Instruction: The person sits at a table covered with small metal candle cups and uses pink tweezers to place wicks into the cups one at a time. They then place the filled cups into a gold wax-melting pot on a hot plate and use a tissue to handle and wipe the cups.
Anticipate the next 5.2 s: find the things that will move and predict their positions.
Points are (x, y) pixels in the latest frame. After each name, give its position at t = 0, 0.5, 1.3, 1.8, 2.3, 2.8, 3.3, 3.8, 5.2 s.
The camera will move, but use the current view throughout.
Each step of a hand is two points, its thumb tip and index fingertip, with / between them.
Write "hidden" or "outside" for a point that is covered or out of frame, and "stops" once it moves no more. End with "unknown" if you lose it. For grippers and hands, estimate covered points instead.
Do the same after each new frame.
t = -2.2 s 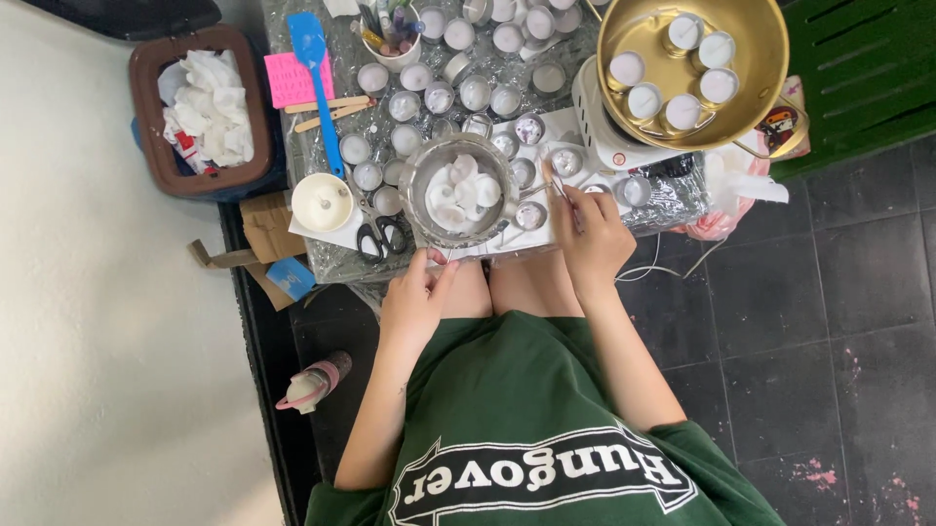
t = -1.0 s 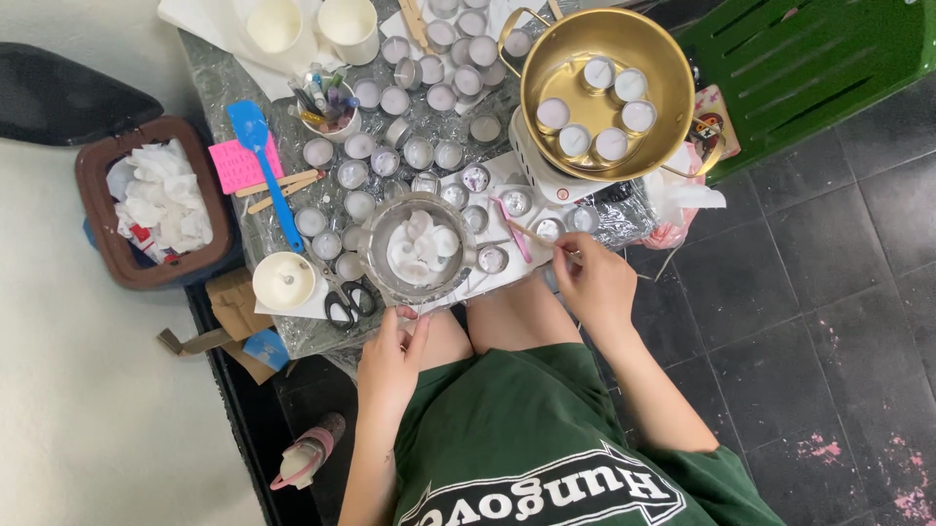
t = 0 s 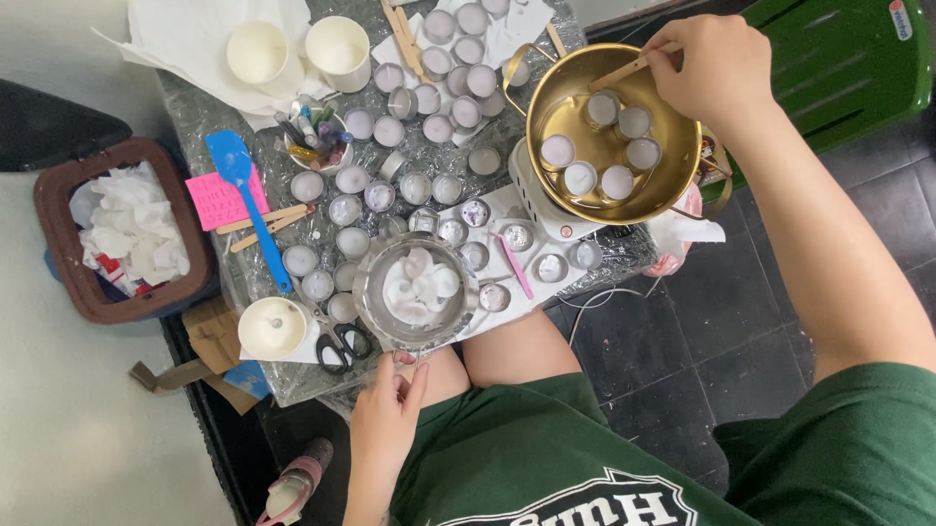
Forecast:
wooden craft stick: (629, 69) (642, 75) (604, 84) (594, 92) (572, 113) (581, 116) (572, 130) (571, 138) (574, 129)
right hand: (660, 58)/(654, 55) (663, 69)/(666, 66) (630, 75)/(632, 67) (617, 82)/(622, 75) (601, 101)/(600, 94) (622, 105)/(613, 108) (603, 120)/(597, 117) stops

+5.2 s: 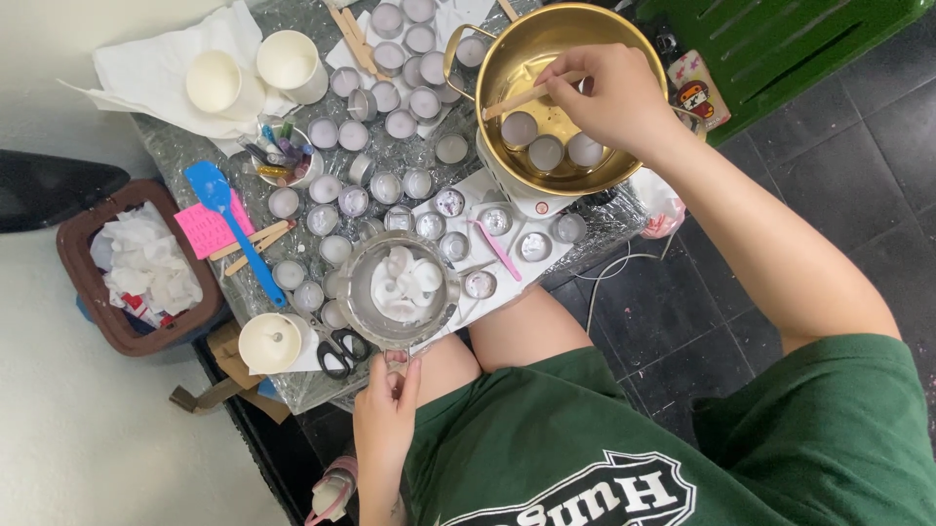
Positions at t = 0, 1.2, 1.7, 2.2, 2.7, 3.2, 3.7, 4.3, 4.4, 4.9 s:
wooden craft stick: (522, 99) (485, 247) (487, 238) (437, 272) (492, 242) (491, 276) (532, 245) (485, 233) (484, 231) (499, 245)
left hand: (414, 363)/(401, 362) (433, 346)/(417, 347) (434, 356)/(422, 334) (429, 337)/(422, 315) (390, 368)/(388, 356) (431, 341)/(426, 342) (428, 342)/(418, 348) (427, 342)/(419, 343) stops
right hand: (551, 81)/(549, 82) (505, 262)/(493, 254) (511, 264)/(496, 252) (456, 306)/(450, 304) (510, 275)/(505, 268) (524, 298)/(509, 300) (561, 275)/(555, 265) (513, 274)/(507, 247) (518, 274)/(504, 244) (631, 248)/(644, 248)

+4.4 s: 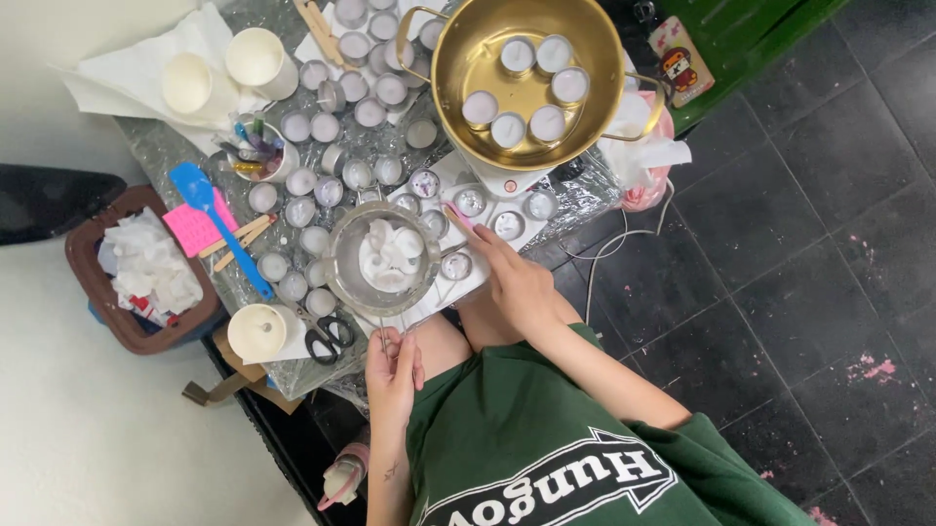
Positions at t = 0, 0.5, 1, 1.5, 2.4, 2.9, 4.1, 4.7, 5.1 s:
white tissue: (652, 150) (652, 150) (658, 153) (667, 148) (650, 168) (647, 151) (665, 157) (672, 159) (673, 150)
left hand: (411, 338)/(404, 342) (415, 340)/(409, 339) (417, 343)/(408, 339) (419, 350)/(401, 330) (644, 236)/(647, 200) (648, 241)/(658, 208) (642, 206)/(671, 179) (654, 215)/(665, 185) (659, 201)/(668, 166)
right hand: (495, 268)/(478, 239) (608, 234)/(620, 233) (669, 150)/(676, 148) (692, 151)/(687, 164) (673, 170)/(668, 168) (650, 166)/(652, 155) (695, 155)/(699, 154) (716, 146)/(718, 144) (708, 142)/(703, 138)

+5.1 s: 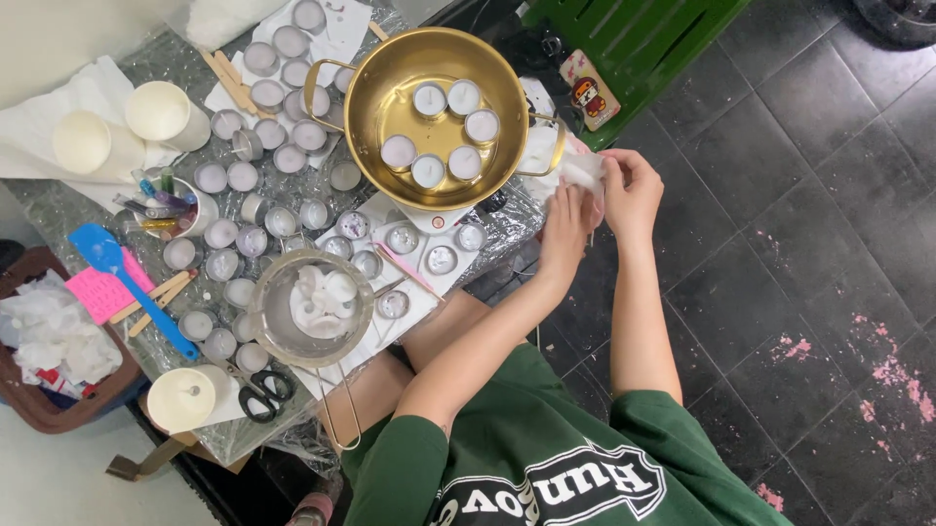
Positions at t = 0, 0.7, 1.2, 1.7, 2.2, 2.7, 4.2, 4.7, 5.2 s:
white tissue: (581, 169) (590, 159) (590, 174) (572, 165) (590, 129) (677, 69) (507, 313) (411, 32) (368, 75)
left hand: (579, 217)/(582, 183) (564, 220)/(584, 198) (579, 228)/(577, 218) (589, 238)/(589, 184) (557, 183)/(553, 157) (536, 173)/(527, 167) (510, 359)/(497, 326) (202, 264)/(198, 251) (291, 89)/(293, 93)
right hand: (611, 159)/(606, 155) (643, 136)/(635, 132) (634, 157)/(629, 150) (593, 151)/(592, 148) (638, 92)/(637, 90) (785, 26)/(790, 11) (531, 338)/(518, 294) (449, 35)/(447, 6) (390, 77)/(393, 57)

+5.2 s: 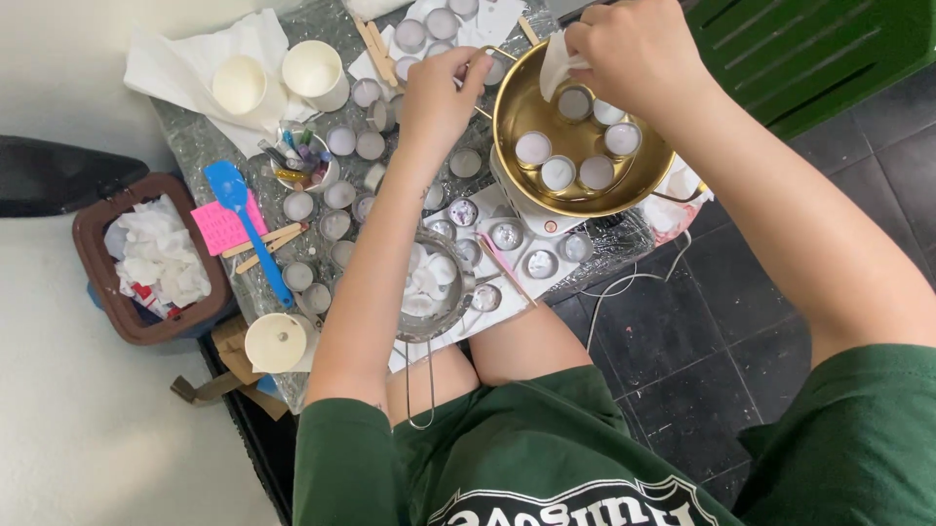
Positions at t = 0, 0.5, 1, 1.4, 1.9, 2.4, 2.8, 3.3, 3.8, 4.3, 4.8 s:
white tissue: (560, 63) (549, 82) (530, 101) (518, 123) (567, 101) (636, 86) (639, 90) (632, 88) (628, 87) (644, 84) (554, 95)
left hand: (490, 58)/(483, 63) (490, 61)/(482, 72) (490, 62)/(488, 79) (487, 61)/(486, 80) (483, 60)/(478, 74) (442, 68)/(430, 65) (473, 62)/(471, 49) (558, 189)/(555, 176) (645, 161)/(627, 119) (608, 213)/(610, 150) (465, 85)/(460, 78)
right hand: (580, 70)/(592, 53) (563, 78)/(562, 81) (547, 91)/(549, 81) (525, 123)/(517, 103) (574, 83)/(565, 66) (667, 60)/(656, 46) (699, 65)/(659, 48) (677, 90)/(667, 55) (667, 117)/(665, 95) (678, 117)/(683, 84) (579, 99)/(570, 66)

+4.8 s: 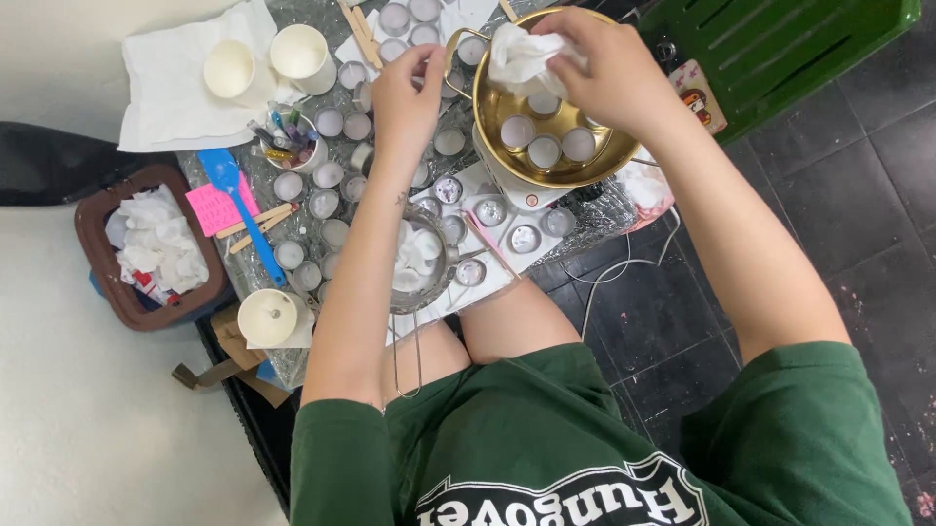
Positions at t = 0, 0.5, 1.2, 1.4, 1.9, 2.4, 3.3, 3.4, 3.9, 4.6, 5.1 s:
white tissue: (526, 58) (518, 100) (530, 75) (531, 57) (508, 80) (519, 64) (575, 46) (574, 41) (573, 45) (594, 24) (604, 27)
left hand: (441, 54)/(437, 49) (452, 53)/(448, 55) (450, 54)/(450, 53) (450, 54)/(451, 52) (452, 54)/(450, 55) (450, 56)/(446, 57) (375, 175)/(374, 159) (371, 191)/(368, 176) (363, 254)/(357, 233) (378, 266)/(371, 248) (363, 295)/(354, 274)
right hand: (551, 62)/(541, 28) (538, 94)/(529, 73) (552, 64)/(541, 38) (555, 49)/(551, 24) (522, 87)/(526, 65) (529, 65)/(546, 46) (606, 50)/(619, 31) (607, 44)/(618, 32) (607, 51)/(619, 34) (636, 34)/(634, 30) (658, 29)/(652, 17)

